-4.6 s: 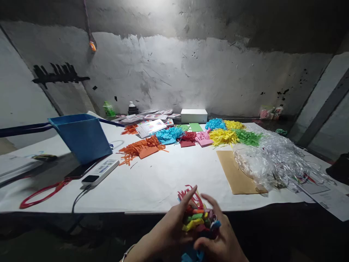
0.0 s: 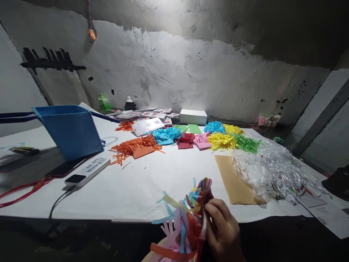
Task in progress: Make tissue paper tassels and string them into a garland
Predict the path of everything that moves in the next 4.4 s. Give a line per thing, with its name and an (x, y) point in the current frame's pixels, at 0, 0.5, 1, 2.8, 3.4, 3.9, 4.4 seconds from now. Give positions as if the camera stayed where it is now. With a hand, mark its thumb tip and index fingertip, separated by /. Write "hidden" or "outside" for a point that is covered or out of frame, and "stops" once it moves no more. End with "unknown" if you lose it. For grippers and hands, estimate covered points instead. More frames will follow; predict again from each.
multicolored tissue tassel garland bundle: (190, 222) (188, 218) (189, 205) (163, 184) stops
flat white cardboard package with hang tab: (324, 212) (324, 212) (324, 212) (328, 203) outside hidden (195, 231)
right hand: (208, 214)/(201, 209) (202, 230)/(193, 212) (202, 206)/(211, 186) (303, 208)/(306, 205) outside (268, 236)/(250, 214) (221, 214)/(220, 197)

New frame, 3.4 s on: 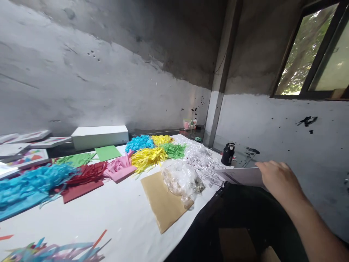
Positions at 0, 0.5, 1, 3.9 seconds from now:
flat white cardboard package with hang tab: (245, 177) outside outside hidden
right hand: (267, 171)/(258, 172) outside outside unknown

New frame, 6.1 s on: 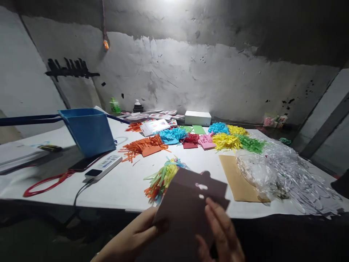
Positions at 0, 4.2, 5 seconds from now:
flat white cardboard package with hang tab: (187, 217) (201, 220) (201, 224)
left hand: (171, 221)/(181, 220) (185, 203)/(179, 199) (182, 204)/(177, 214)
right hand: (204, 226)/(206, 203) (224, 217)/(226, 213) (223, 217)/(222, 216)

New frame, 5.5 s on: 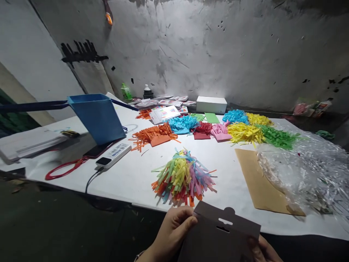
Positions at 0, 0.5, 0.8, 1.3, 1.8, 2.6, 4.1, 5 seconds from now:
flat white cardboard package with hang tab: (221, 239) (218, 240) (218, 245) (219, 254) (215, 252) (218, 259) outside outside
left hand: (198, 217)/(200, 227) (196, 213)/(203, 212) (195, 213)/(202, 212) (202, 222)/(203, 236) (205, 217)/(208, 202) (210, 212)/(216, 222) (216, 208)/(218, 216) (223, 220)/(219, 221)

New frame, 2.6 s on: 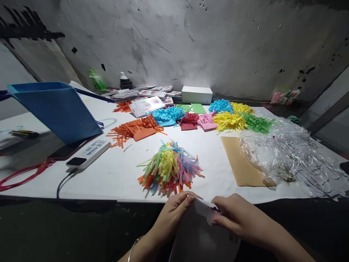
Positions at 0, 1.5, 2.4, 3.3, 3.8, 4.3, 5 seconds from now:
flat white cardboard package with hang tab: (204, 235) (206, 242) (207, 244) (206, 241) (208, 231) (212, 195) (226, 206)
left hand: (196, 197)/(202, 205) (202, 192)/(204, 199) (208, 202)/(206, 203) (197, 199)/(201, 206) (190, 198)/(195, 208) (203, 168)/(202, 170) (222, 179)/(226, 188)
right hand: (213, 219)/(218, 223) (219, 209)/(216, 207) (217, 213)/(227, 215) (234, 215)/(225, 223) (243, 221)/(220, 224) (240, 192)/(240, 183) (250, 191)/(243, 187)

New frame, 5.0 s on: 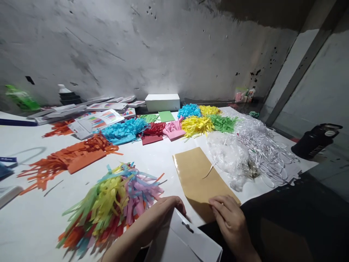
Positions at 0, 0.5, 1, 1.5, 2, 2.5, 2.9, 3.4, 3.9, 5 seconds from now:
flat white cardboard package with hang tab: (184, 244) (177, 248) (170, 245) (167, 244) (167, 245) (168, 246) (170, 246) outside outside outside
tan sticker backing sheet: (202, 180) (196, 182) (195, 179) (193, 181) (192, 179) (191, 179) (188, 180) stops
left hand: (181, 203)/(186, 214) (175, 206)/(185, 205) (174, 201)/(184, 197) (173, 201)/(184, 200) (173, 202)/(184, 199) (172, 201)/(183, 198) (169, 202)/(178, 197) (144, 226)/(140, 247) (138, 236)/(144, 253) (109, 228)/(127, 229)
right hand: (214, 208)/(206, 205) (198, 223)/(190, 213) (188, 210)/(185, 204) (185, 208)/(181, 211) (189, 208)/(181, 209) (189, 208)/(186, 214) (224, 204)/(226, 209) (168, 250)/(169, 259) (166, 252)/(160, 245) outside/(194, 223)

